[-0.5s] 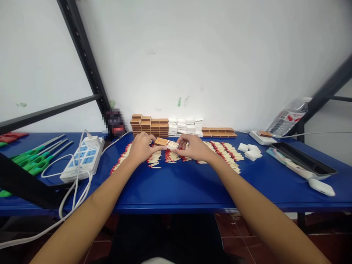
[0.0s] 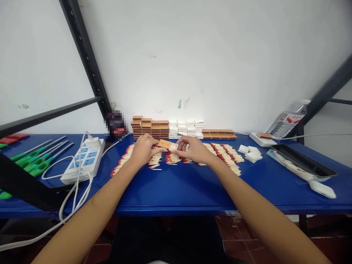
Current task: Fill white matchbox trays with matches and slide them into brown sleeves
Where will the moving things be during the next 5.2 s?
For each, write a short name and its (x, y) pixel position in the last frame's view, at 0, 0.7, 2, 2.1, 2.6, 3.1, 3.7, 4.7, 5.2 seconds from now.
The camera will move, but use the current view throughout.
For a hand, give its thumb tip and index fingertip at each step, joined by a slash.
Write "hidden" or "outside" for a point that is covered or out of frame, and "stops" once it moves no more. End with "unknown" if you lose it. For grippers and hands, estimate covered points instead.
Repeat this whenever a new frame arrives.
brown matchbox sleeve: (164, 144) (171, 147) (196, 124) (210, 119) (234, 127) (233, 126) (233, 127) (232, 131) (227, 131)
left hand: (166, 148)/(160, 145) (171, 153)/(166, 147) (176, 154)/(173, 135) (177, 154)/(176, 138) (177, 157)/(181, 147) (176, 157)/(179, 150) (176, 158)/(180, 153) stops
right hand: (173, 153)/(177, 148) (169, 156)/(174, 151) (193, 129)/(196, 127) (208, 123)/(213, 121) (231, 131)/(236, 132) (233, 128)/(236, 129) (233, 128)/(235, 131) (232, 131)/(234, 137) (228, 132)/(231, 136)

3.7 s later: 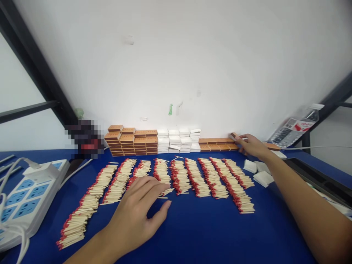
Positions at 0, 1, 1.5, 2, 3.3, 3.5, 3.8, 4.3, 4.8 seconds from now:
brown matchbox sleeve: (234, 137) (234, 144) (230, 144) (224, 146) (206, 152) stops
right hand: (234, 137)/(236, 141) (234, 143)/(236, 149) (231, 144)/(233, 148) (227, 147)/(227, 148) (208, 156)/(211, 151) (209, 152)/(222, 157) (210, 153)/(221, 159) (211, 159)/(217, 162) (209, 157)/(219, 161)

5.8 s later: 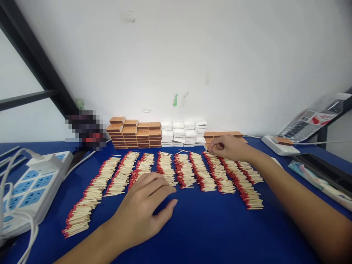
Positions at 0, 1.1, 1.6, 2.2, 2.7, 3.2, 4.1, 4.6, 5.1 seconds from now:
right hand: (209, 152)/(212, 156) (203, 151)/(205, 154) (194, 154)/(196, 159) (187, 152)/(181, 153) (186, 152)/(177, 154) (191, 153)/(183, 156) (188, 153)/(179, 155) (186, 155)/(178, 158) (187, 157)/(180, 161)

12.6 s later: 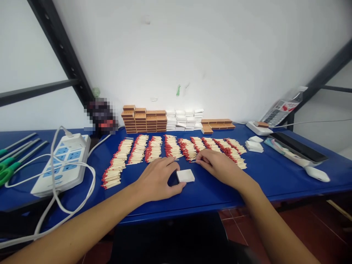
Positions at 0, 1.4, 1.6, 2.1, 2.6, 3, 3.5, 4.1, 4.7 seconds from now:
red-tipped match: (193, 162) (193, 166) (193, 165) (184, 173) (183, 177) (183, 177) (183, 177) hidden hidden
red-tipped match: hidden hidden hidden hidden (190, 159) (190, 161) (185, 172) (184, 177) hidden
right hand: (198, 161)/(200, 164) (198, 162)/(198, 165) (195, 165)/(197, 167) (189, 171)/(190, 175) (197, 160)/(198, 163) (197, 161)/(198, 164) (192, 170)/(194, 173) (189, 173)/(187, 176) (186, 175)/(185, 178)

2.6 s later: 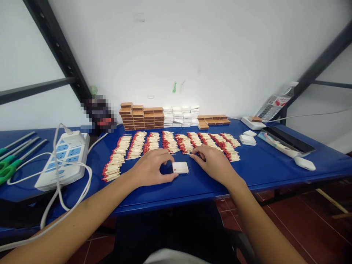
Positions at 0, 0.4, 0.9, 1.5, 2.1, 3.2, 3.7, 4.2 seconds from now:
red-tipped match: (186, 153) (186, 155) (181, 165) (181, 169) hidden hidden hidden hidden
red-tipped match: hidden hidden hidden hidden hidden (191, 152) (188, 158) (179, 168)
right hand: (193, 154)/(194, 157) (193, 155)/(194, 157) (188, 162)/(190, 166) (185, 165)/(183, 168) (182, 167)/(182, 170) (194, 153)/(192, 154) (192, 155)/(192, 159) (184, 166)/(183, 169)

